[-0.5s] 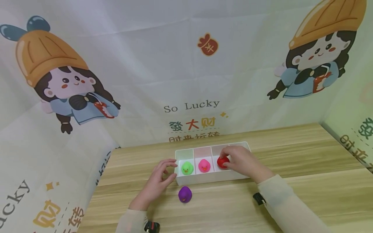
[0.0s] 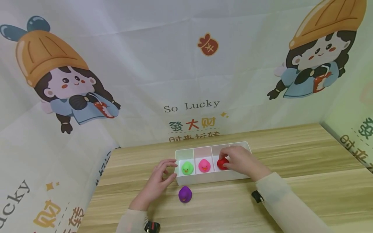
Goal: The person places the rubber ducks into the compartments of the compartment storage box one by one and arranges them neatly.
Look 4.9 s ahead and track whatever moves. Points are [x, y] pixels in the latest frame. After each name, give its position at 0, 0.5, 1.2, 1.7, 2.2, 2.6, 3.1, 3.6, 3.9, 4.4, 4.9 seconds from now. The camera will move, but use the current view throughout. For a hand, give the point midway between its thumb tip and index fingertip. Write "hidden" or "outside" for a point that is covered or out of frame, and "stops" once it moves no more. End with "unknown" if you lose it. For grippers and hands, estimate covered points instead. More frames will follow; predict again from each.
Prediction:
right hand: [215, 160] [214, 159] [215, 156] [214, 160] [213, 162] [209, 164] [205, 169] [199, 175] [194, 178] [190, 182] [186, 185]

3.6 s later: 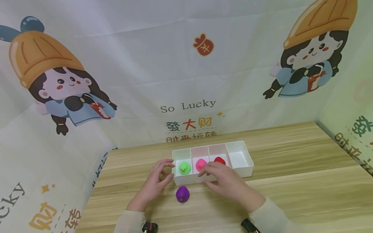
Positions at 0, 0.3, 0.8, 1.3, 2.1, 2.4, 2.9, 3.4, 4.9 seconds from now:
purple rubber duck: [182, 194] [182, 194] [182, 194] [182, 194] [182, 194] [183, 194] [183, 195] [183, 194] [194, 187]
right hand: [196, 174] [191, 177] [187, 182] [183, 185] [178, 189] [177, 191] [176, 193] [175, 191] [187, 184]

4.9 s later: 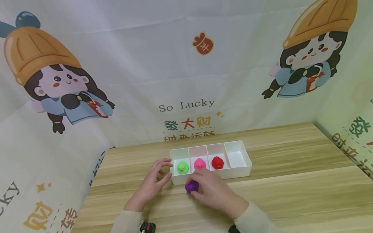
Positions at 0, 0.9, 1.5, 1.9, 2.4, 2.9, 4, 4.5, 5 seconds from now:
purple rubber duck: [192, 187] [201, 181] [203, 178] [207, 175] [212, 170] [218, 166] [231, 160] [234, 159] [236, 157]
right hand: [185, 184] [193, 177] [196, 174] [199, 171] [204, 167] [209, 164] [221, 158] [225, 156] [226, 155]

